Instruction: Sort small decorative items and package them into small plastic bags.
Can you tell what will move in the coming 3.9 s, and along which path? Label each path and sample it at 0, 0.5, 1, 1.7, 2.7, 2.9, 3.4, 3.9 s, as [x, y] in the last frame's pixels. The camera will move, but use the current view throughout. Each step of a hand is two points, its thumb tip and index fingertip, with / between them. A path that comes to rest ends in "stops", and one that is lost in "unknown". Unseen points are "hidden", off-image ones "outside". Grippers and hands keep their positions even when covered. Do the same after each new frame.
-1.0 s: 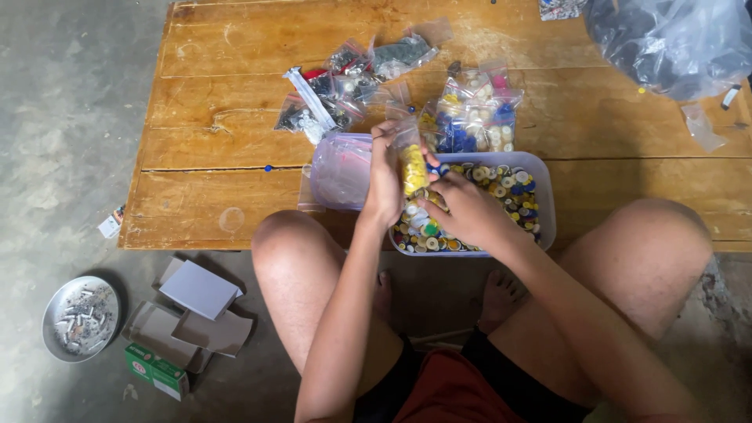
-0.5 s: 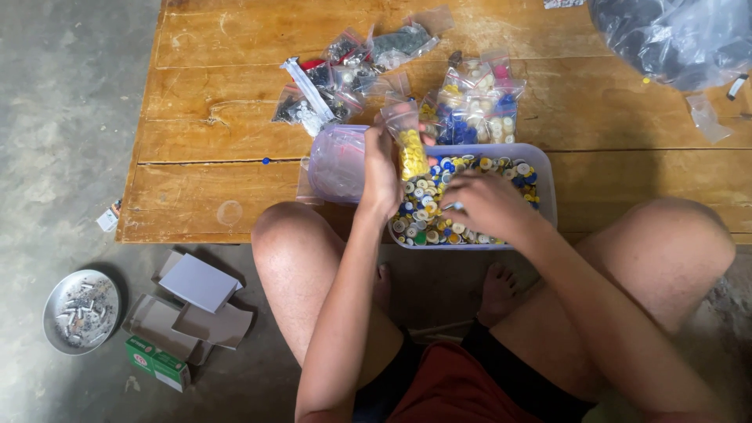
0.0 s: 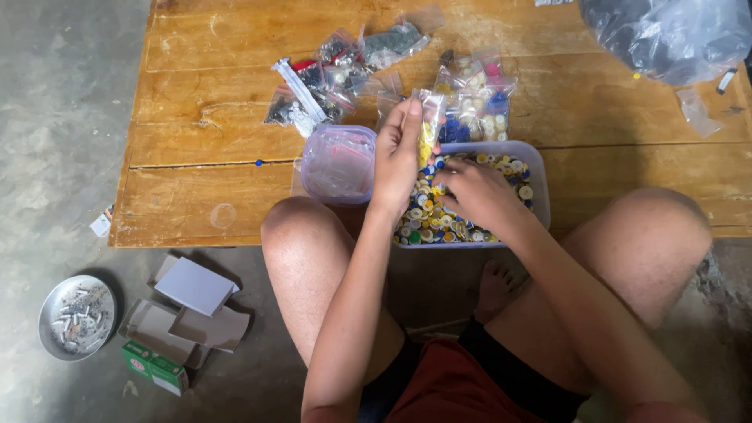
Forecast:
right hand: [441, 197]/[436, 182] [467, 175]/[466, 176] [440, 193]/[438, 185] [434, 201]/[433, 200] [439, 196]/[435, 184] [441, 196]/[437, 192] [437, 202]/[430, 200] [427, 208]/[424, 204]

